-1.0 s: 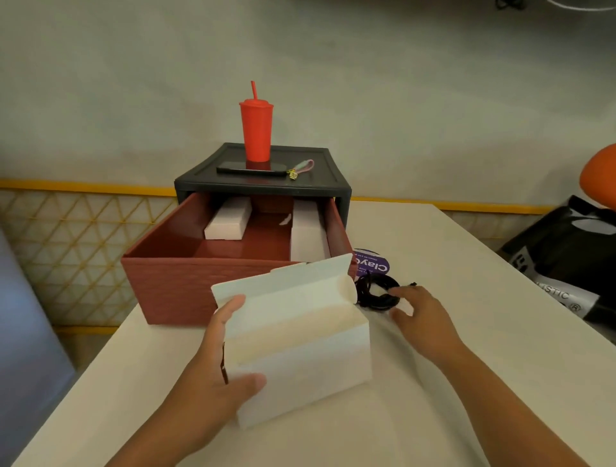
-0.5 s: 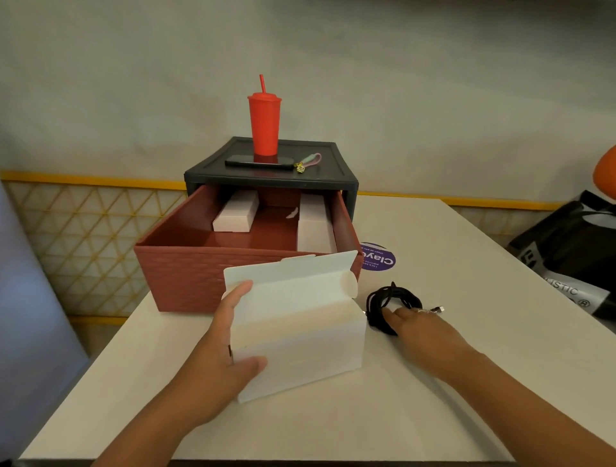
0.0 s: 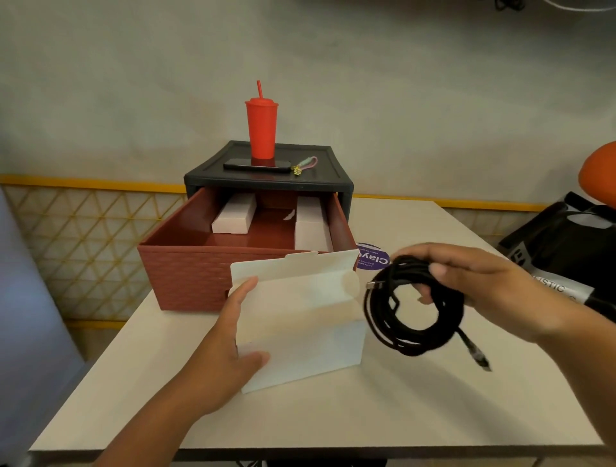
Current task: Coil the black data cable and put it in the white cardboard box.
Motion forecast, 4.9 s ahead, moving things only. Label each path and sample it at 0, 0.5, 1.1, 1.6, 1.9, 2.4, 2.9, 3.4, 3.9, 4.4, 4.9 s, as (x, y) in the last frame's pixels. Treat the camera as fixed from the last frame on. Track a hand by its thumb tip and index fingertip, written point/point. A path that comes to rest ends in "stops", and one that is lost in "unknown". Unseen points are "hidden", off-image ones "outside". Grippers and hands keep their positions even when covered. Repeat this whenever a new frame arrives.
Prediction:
coiled black data cable: (414, 306) (286, 345) (323, 327) (313, 323) (313, 323) hidden hidden hidden hidden hidden hidden
white cardboard box with flap lid: (299, 327) (317, 361) (313, 347) (303, 349) (310, 351) (308, 353) (309, 354) (319, 369) (304, 249) (264, 257) (242, 177)
left hand: (269, 350)/(262, 279) (287, 367)/(279, 287) (280, 355)/(263, 292) (281, 349)/(244, 295) (279, 353)/(262, 311) (286, 354)/(265, 303) (294, 363)/(275, 313) (300, 386)/(279, 333) (292, 223)/(252, 199) (266, 251)/(284, 191) (195, 161)/(198, 141)
right hand: (426, 269)/(388, 266) (293, 338)/(262, 328) (351, 313)/(325, 312) (329, 332)/(321, 310) (349, 342)/(363, 296) (322, 370)/(345, 304) (326, 350)/(334, 315) (335, 349)/(365, 305) (300, 274)/(331, 206) (264, 196)/(254, 151) (285, 151)/(274, 149)

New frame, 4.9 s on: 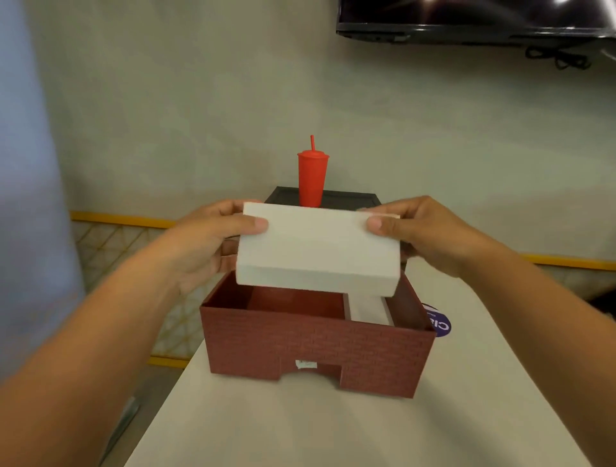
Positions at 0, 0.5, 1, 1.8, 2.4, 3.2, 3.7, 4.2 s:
white cardboard box with flap lid: (319, 247) (316, 282) (269, 296) (270, 287) (274, 274) (274, 274) hidden hidden
red-brown woven-pattern plastic drawer: (318, 323) (318, 323) (318, 323) (318, 323) (319, 319) (331, 276) (334, 270) (334, 269)
left hand: (276, 233)/(276, 209) (287, 311)/(262, 257) (285, 334)/(260, 267) (288, 322)/(265, 279) (274, 361)/(259, 297) (287, 285)/(286, 228) (289, 256)/(282, 237) (277, 284)/(283, 242)
right hand: (371, 226)/(355, 220) (325, 269)/(327, 280) (279, 322)/(275, 325) (270, 315)/(281, 292) (360, 350)/(371, 306) (380, 280)/(388, 234) (381, 270)/(392, 256) (388, 251)/(394, 242)

